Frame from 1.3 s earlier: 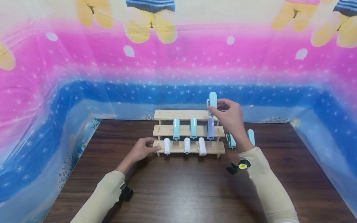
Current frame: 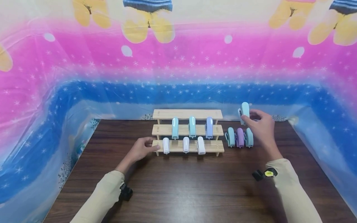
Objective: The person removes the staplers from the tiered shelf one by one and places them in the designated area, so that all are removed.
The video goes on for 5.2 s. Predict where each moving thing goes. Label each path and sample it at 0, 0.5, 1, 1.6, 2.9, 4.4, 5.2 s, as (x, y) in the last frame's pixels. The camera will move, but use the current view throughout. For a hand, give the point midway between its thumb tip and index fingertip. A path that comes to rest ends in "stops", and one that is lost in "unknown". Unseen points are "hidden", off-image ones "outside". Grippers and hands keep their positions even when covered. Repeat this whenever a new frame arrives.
mint green stapler: (245, 113) (255, 118) (261, 125) (259, 133) (258, 137) stops
right hand: (237, 113) (249, 119) (255, 125) (254, 131) (256, 129) (216, 122) (205, 123)

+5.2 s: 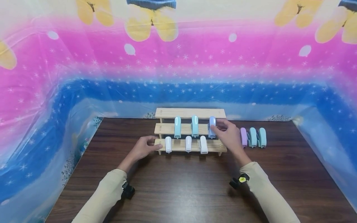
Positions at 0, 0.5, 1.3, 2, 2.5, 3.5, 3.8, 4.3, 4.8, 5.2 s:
periwinkle blue stapler: (212, 127) (212, 128) (214, 127) (226, 126) (238, 125) (267, 124) (271, 125) (275, 129) (273, 134) (272, 137)
right hand: (208, 122) (206, 124) (208, 126) (221, 124) (232, 123) (261, 122) (265, 123) (269, 126) (267, 131) (266, 133)

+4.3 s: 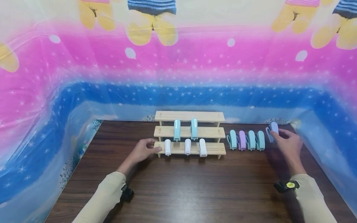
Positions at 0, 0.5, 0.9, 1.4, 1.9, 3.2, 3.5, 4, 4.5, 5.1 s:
periwinkle blue stapler: (273, 131) (271, 137) (270, 139) stops
right hand: (268, 129) (266, 134) (265, 136) (264, 137) (266, 132) (222, 125) (214, 125) (201, 125) (193, 125) (189, 126)

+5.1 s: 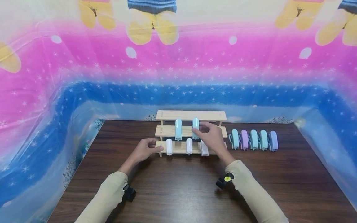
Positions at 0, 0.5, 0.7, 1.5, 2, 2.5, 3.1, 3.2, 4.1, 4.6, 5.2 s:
mint green stapler: (196, 128) (196, 128) (196, 129) (203, 129) (218, 130) (237, 130) (260, 131) (264, 130) (287, 132) (287, 136) (283, 140)
right hand: (191, 126) (191, 126) (192, 127) (198, 128) (213, 129) (231, 129) (253, 129) (257, 129) (279, 130) (280, 133) (277, 136)

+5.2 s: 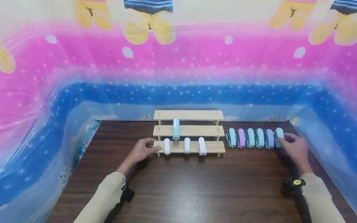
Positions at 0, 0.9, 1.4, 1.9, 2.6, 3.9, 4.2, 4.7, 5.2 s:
right hand: (273, 134) (275, 134) (275, 126) (260, 121) (237, 119) (199, 122) (192, 122) (182, 124) (175, 126)

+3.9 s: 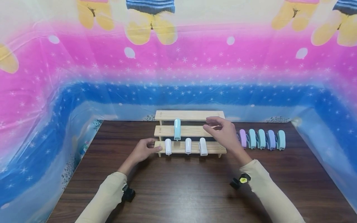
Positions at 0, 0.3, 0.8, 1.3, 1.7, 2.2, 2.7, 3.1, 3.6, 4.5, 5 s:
mint green stapler: (177, 129) (177, 129) (177, 129) (177, 129) (178, 129) (177, 129) (177, 129) (177, 129) (178, 130) (190, 127) (201, 124)
right hand: (200, 122) (193, 122) (183, 124) (176, 126) (174, 127) (173, 128) (173, 128) (173, 129) (174, 130) (186, 128) (196, 125)

